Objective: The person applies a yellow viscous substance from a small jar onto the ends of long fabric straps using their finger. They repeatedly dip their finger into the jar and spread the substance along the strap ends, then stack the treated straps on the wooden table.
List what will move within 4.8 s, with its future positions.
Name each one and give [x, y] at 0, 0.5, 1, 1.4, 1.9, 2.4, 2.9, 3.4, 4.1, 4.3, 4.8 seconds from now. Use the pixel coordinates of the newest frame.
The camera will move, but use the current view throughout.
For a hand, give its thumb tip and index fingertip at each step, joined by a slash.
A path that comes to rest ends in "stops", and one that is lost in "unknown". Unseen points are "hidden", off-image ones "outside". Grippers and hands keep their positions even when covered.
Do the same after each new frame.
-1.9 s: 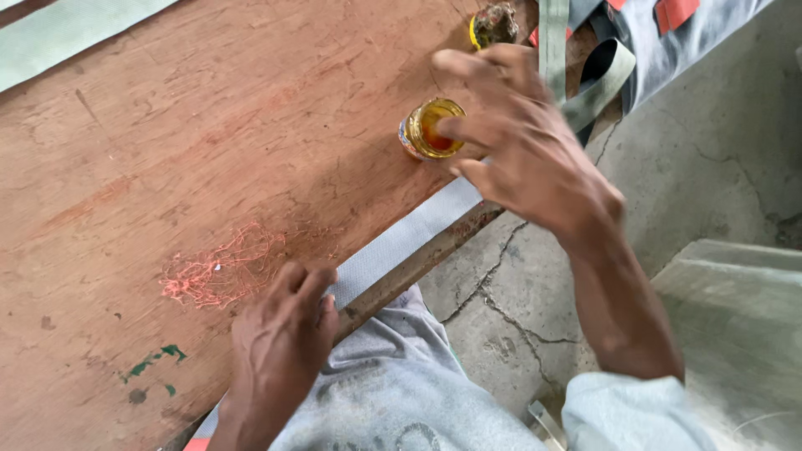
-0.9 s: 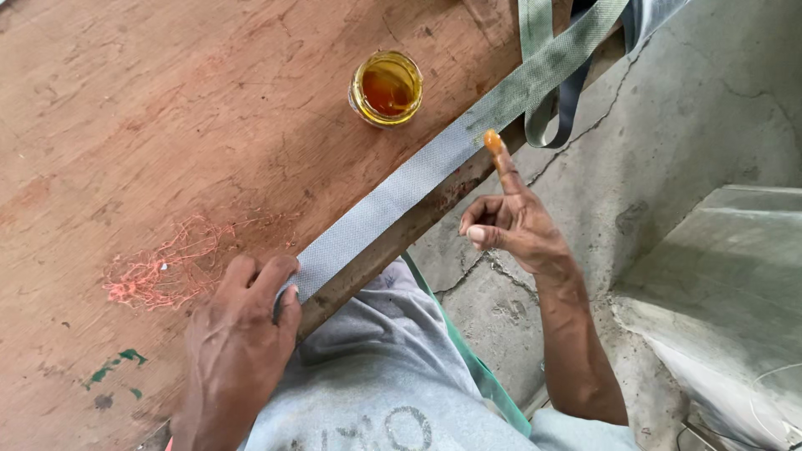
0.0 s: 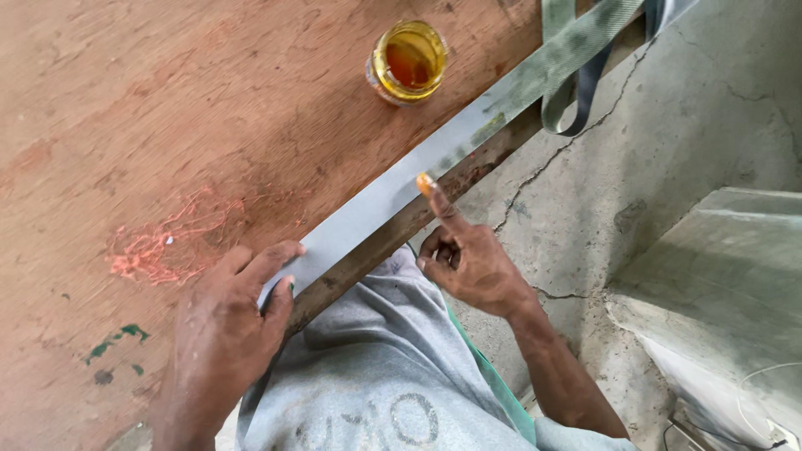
long grey-green fabric strap with orange tip: [439, 152] [438, 149] [418, 159] [444, 143] [425, 174] [425, 171] [443, 151] [439, 159] [439, 150] [452, 150] [435, 152]
left hand: [291, 283]/[297, 245] [268, 296]/[270, 250] [228, 305]/[216, 286] [220, 295]/[217, 274] [230, 297]/[224, 280] [230, 298]/[221, 281] [210, 318]/[207, 291] [213, 332]/[217, 298] [217, 325]/[219, 303] [211, 310]/[214, 290] [190, 318]/[187, 312]
right hand: [421, 265]/[437, 176] [381, 296]/[356, 228] [355, 340]/[290, 301] [342, 349]/[314, 287] [438, 162]/[418, 78] [447, 148]/[432, 84] [551, 207]/[614, 116] [484, 207]/[510, 109] [383, 291]/[359, 213] [375, 308]/[330, 253] [366, 313]/[368, 284]

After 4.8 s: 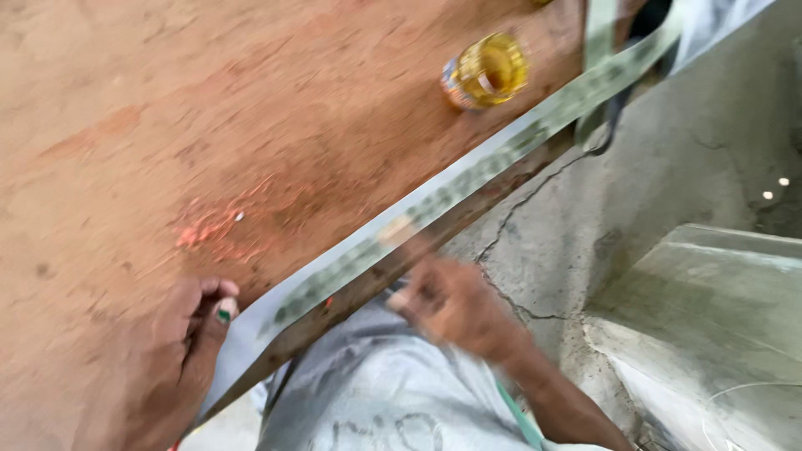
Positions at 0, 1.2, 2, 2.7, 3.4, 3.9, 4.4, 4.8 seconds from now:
long grey-green fabric strap with orange tip: [482, 163] [472, 171] [472, 180] [471, 177] [468, 170] [470, 169] [485, 155] [483, 166]
left hand: [230, 302]/[222, 296] [225, 315]/[221, 295] [226, 316]/[221, 295] [240, 311]/[226, 301] [214, 331]/[212, 295] [223, 330]/[216, 301] [244, 331]/[233, 301] [254, 330]/[239, 297]
right hand: [401, 310]/[404, 281] [540, 211]/[541, 138] [520, 179]/[529, 104] [520, 147]/[507, 82] [543, 210]/[556, 113] [489, 240]/[511, 139] [424, 290]/[407, 195] [387, 322]/[337, 258]

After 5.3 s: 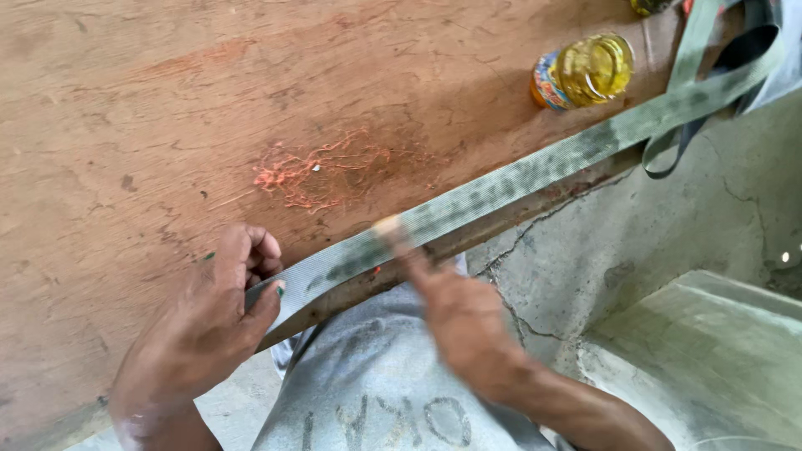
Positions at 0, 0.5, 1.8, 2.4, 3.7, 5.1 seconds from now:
long grey-green fabric strap with orange tip: [545, 167] [538, 172] [670, 110] [652, 109] [652, 119] [649, 120]
left hand: [277, 289]/[262, 257] [235, 319]/[232, 281] [463, 231]/[478, 206] [433, 221]/[438, 204] [418, 232]/[431, 215] [392, 229]/[425, 209]
right hand: [450, 296]/[409, 235] [558, 221]/[565, 152] [778, 140]/outside [578, 210]/[573, 157] [605, 196]/[641, 143] [596, 255]/[659, 183]

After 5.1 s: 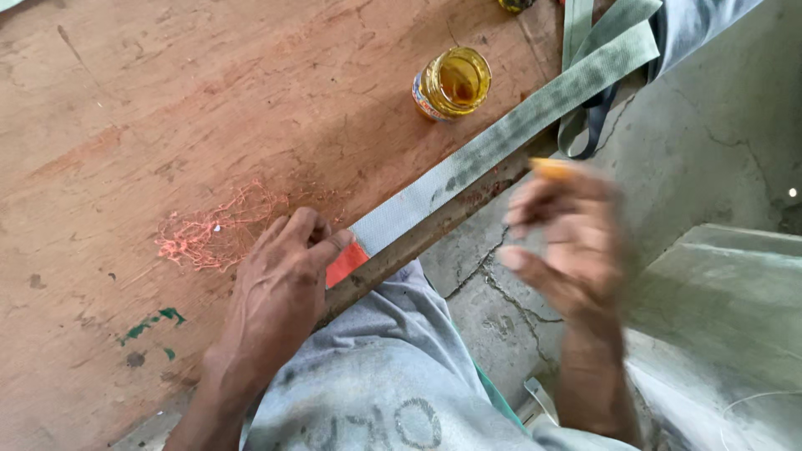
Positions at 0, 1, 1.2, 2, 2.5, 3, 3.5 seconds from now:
left hand: [318, 263]/[349, 237] [299, 261]/[311, 245] [284, 270]/[294, 250] [283, 271]/[287, 253] stops
right hand: [503, 252]/[541, 170] [376, 334]/[359, 263] [376, 329]/[369, 275] [419, 299]/[395, 234] [425, 306]/[368, 254] [426, 308]/[357, 258] [418, 313]/[352, 269]

